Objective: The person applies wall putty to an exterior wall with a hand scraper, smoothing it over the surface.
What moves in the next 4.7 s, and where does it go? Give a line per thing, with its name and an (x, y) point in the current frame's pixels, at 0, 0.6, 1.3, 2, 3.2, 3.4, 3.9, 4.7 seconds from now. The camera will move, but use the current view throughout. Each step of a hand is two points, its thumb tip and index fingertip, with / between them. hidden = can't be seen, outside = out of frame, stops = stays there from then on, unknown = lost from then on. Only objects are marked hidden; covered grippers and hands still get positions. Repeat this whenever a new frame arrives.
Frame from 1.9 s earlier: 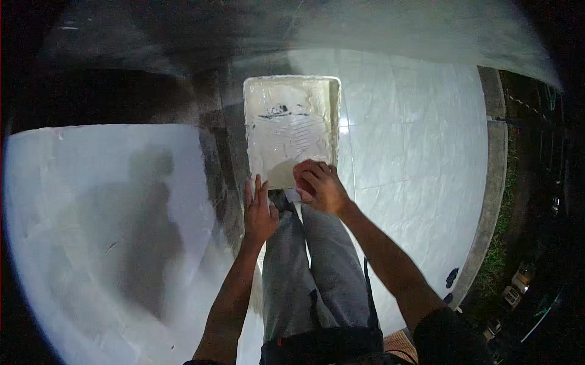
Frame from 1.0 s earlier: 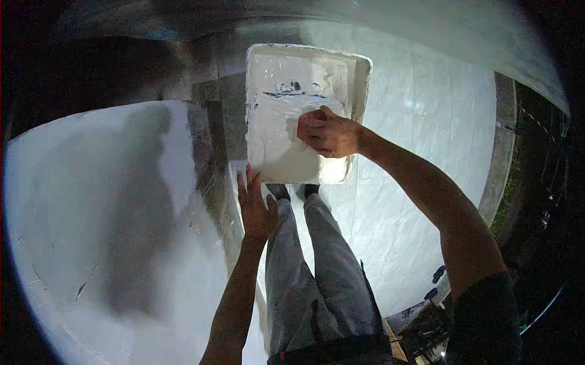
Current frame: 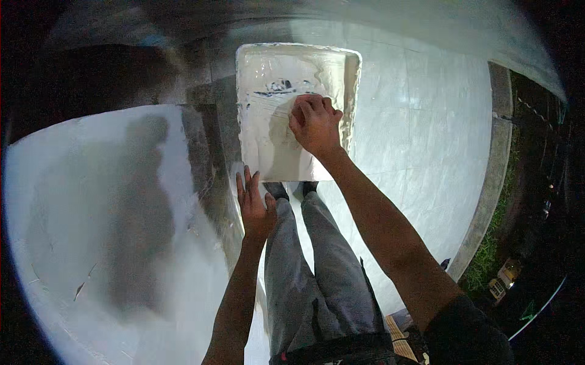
pink plastic putty scraper: (304, 109) (294, 125) (359, 160) (358, 160) hidden hidden hidden hidden
left hand: (268, 193)/(255, 173) (268, 194)/(254, 174) (267, 198)/(254, 177) (267, 196)/(252, 179) (208, 317)/(149, 317) unknown
right hand: (291, 124)/(298, 106) (285, 141)/(286, 123) (370, 143)/(357, 146) (375, 145)/(358, 143) unknown

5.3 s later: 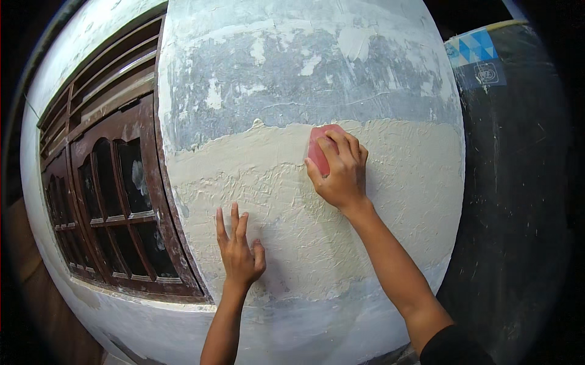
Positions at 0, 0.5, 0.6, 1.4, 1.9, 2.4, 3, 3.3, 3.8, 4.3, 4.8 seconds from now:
pink plastic putty scraper: (324, 151) (323, 146) (323, 155) (324, 149) (319, 164) (329, 179) (324, 160) (325, 185) (328, 168) (324, 159) (332, 161)
left hand: (252, 242)/(243, 213) (208, 236)/(196, 208) (204, 230)/(189, 202) (200, 222)/(180, 194) stops
right hand: (309, 164)/(319, 142) (307, 160)/(318, 137) (309, 169)/(320, 146) (307, 167)/(316, 143) (305, 182)/(313, 157) (315, 192)/(321, 167) (308, 178)/(314, 152) (310, 198)/(314, 173) (320, 193)/(317, 167) (320, 189)/(312, 165) (327, 188)/(320, 162)

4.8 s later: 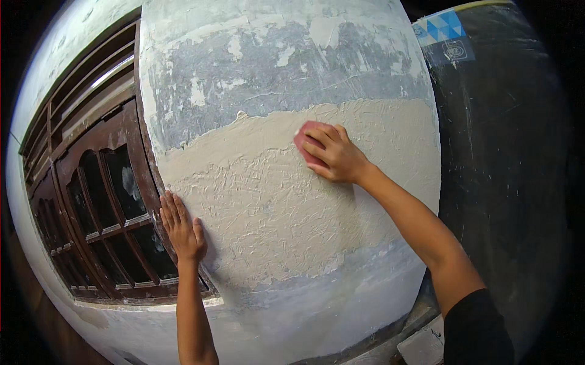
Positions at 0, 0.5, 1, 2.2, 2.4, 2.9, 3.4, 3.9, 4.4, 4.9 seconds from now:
pink plastic putty scraper: (314, 143) (318, 161) (318, 154) (318, 145) (306, 152) (317, 157) (320, 153) (300, 146) (302, 135) (311, 131)
right hand: (312, 168)/(303, 145) (313, 183)/(303, 160) (311, 181)/(303, 160) (309, 173)/(301, 151) (304, 179)/(294, 159) (310, 180)/(299, 160) (312, 177)/(304, 155) (296, 174)/(287, 151) (296, 163)/(292, 139) (301, 156)/(300, 129)

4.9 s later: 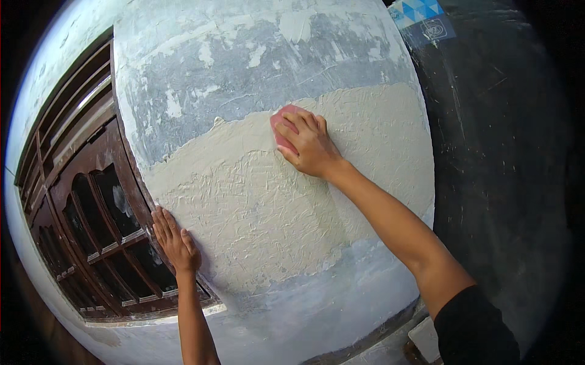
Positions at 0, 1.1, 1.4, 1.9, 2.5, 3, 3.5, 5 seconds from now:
pink plastic putty scraper: (289, 129) (283, 171) (284, 150) (277, 175) (259, 150) (271, 133) (279, 140) (272, 191)
right hand: (282, 155)/(277, 128) (272, 178)/(280, 153) (270, 162)/(281, 138) (264, 185)/(272, 159) (245, 167)/(254, 142) (255, 151)/(264, 126) (264, 158)/(271, 131) (262, 205)/(262, 181)

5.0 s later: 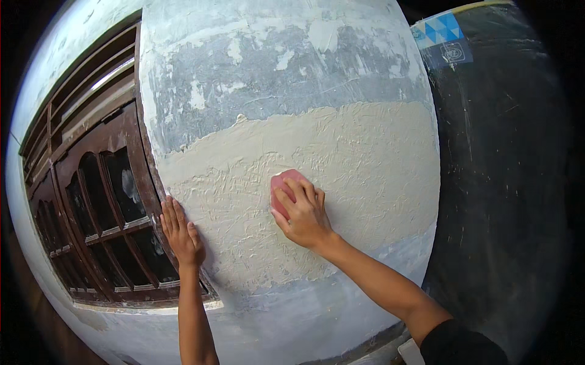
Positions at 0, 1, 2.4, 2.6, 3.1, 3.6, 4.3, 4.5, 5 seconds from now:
pink plastic putty scraper: (287, 193) (296, 151) (257, 172) (269, 158) (269, 182) (289, 167) (315, 146) (316, 173) (312, 156)
right hand: (275, 206)/(278, 182) (281, 165)/(292, 140) (242, 187)/(251, 158) (253, 176)/(260, 150) (262, 197)/(262, 172) unknown

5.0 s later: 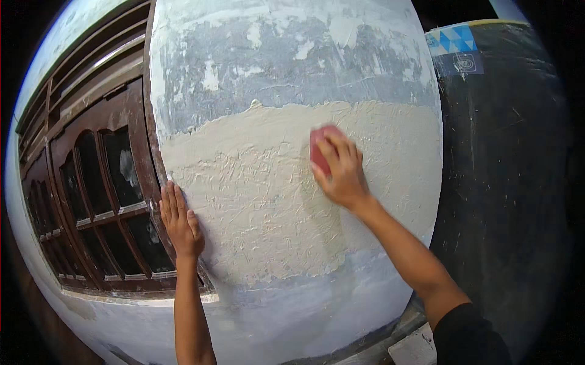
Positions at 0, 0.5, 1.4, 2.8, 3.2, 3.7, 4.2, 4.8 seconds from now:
pink plastic putty scraper: (324, 150) (328, 137) (353, 187) (417, 358) outside (395, 356) (389, 343) (386, 340)
left hand: (190, 210)/(178, 185) (192, 209)/(180, 183) (186, 210)/(171, 186) (379, 351)/(390, 338) (363, 348)/(370, 344) (360, 341)/(366, 339) (353, 339)/(361, 336) (344, 341)/(350, 339)
right hand: (314, 169)/(318, 141) (321, 163)/(321, 133) (347, 208)/(352, 177) (410, 359)/(419, 354) (388, 363)/(395, 363) (394, 351)/(398, 356) (386, 337)/(391, 343) (380, 335)/(389, 338)

